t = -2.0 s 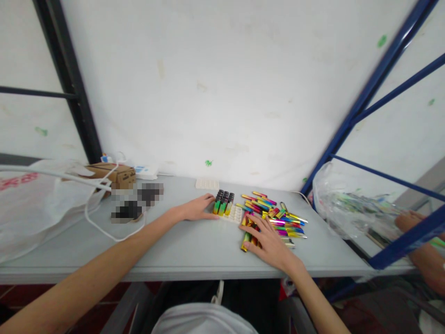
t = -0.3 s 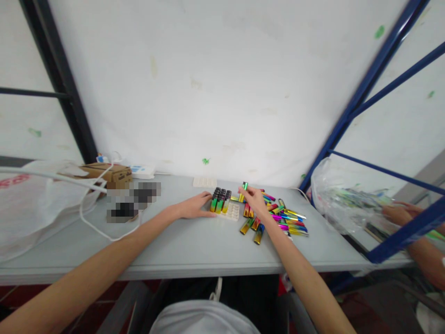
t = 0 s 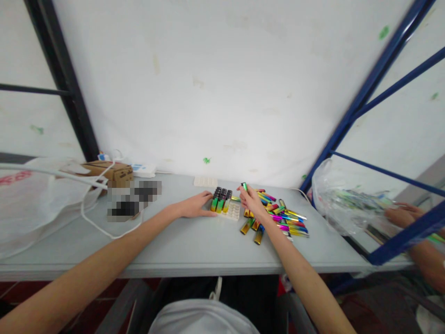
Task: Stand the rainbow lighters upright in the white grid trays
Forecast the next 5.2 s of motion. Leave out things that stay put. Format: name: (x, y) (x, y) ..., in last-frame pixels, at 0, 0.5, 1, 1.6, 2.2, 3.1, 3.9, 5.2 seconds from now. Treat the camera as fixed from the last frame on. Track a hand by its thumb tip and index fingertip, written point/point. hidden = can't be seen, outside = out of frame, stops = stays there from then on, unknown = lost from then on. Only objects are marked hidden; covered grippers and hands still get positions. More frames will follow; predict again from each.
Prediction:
green and gold lighter: (245, 188) (248, 194) (247, 194) (236, 209) (226, 209) stops
red and gold lighter: (245, 191) (245, 191) (245, 191) (245, 191) (245, 191) (248, 190) (250, 180) (242, 188)
right hand: (240, 187)/(238, 192) (241, 191)/(247, 200) (240, 191)/(246, 201) (234, 199)/(242, 208) (224, 207)/(228, 208) (248, 194)/(248, 192) (243, 181)/(245, 178) (241, 177)/(241, 193)

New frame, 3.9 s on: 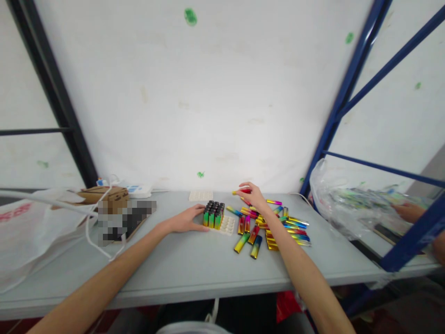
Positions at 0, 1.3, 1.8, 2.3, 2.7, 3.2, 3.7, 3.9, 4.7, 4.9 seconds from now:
red and gold lighter: (241, 192) (234, 201) (233, 204) (231, 206) (228, 214) stops
blue and gold lighter: (234, 212) (234, 212) (234, 212) (234, 212) hidden hidden hidden hidden (243, 196) (242, 196)
right hand: (237, 193)/(239, 189) (234, 189)/(236, 205) (232, 193)/(236, 206) (229, 196)/(226, 205) (225, 204)/(227, 206) (227, 208)/(230, 208) (232, 214)/(231, 211) (234, 213)/(233, 210) (242, 186)/(241, 188) (241, 186)/(240, 189)

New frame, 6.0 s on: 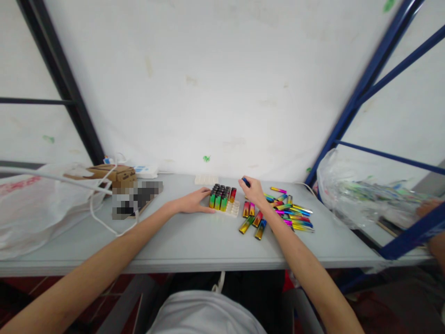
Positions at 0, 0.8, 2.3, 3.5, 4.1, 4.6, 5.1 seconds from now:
blue and gold lighter: (246, 183) (232, 197) stops
right hand: (239, 180)/(244, 188) (230, 189)/(229, 188) (253, 190)/(253, 187) (249, 176)/(249, 171) (246, 174)/(243, 178) (242, 181)/(237, 185) (240, 180)/(241, 191)

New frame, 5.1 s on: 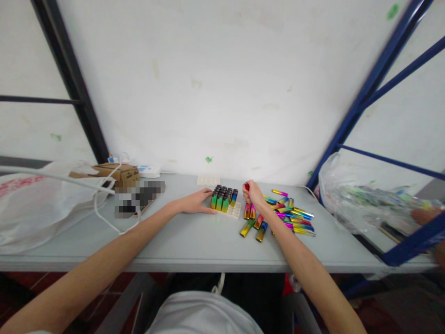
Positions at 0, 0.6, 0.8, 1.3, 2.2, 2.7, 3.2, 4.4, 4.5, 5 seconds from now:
red and gold lighter: (247, 187) (242, 187) (236, 194) (233, 201) stops
magenta and gold lighter: (280, 193) (280, 193) (280, 193) (280, 193) (280, 193) (278, 192) hidden (250, 187) stops
right hand: (242, 181)/(243, 193) (240, 179)/(241, 183) (237, 184)/(238, 186) (231, 194)/(234, 193) (239, 187)/(239, 188) (279, 188)/(281, 185) unknown

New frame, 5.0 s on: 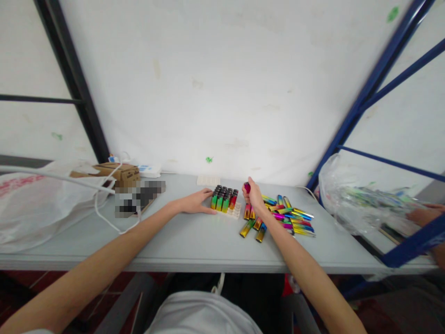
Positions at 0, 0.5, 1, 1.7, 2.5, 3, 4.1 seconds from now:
magenta and gold lighter: (248, 188) (243, 194) (233, 202) stops
blue and gold lighter: (270, 199) (270, 199) (270, 199) (266, 198) (263, 197) (253, 185) (246, 191)
right hand: (247, 177)/(246, 192) (239, 183)/(242, 186) (230, 195)/(233, 195) (234, 190)/(237, 191) (264, 199)/(263, 198) (252, 183)/(253, 180) (245, 183)/(247, 196)

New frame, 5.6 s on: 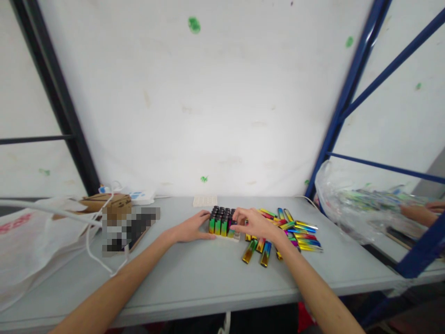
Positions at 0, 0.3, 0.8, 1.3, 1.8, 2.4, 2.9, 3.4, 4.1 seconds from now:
red and gold lighter: hidden hidden (252, 212) (251, 202) (250, 206) (247, 209) (242, 214) (240, 215) (239, 218)
right hand: (231, 229)/(233, 223) (250, 206)/(250, 207) (250, 216)/(253, 220) (248, 199)/(250, 205) (248, 195)/(251, 212) (244, 199)/(247, 215) (240, 208)/(240, 208) (240, 210)/(240, 207) (240, 223)/(239, 218)

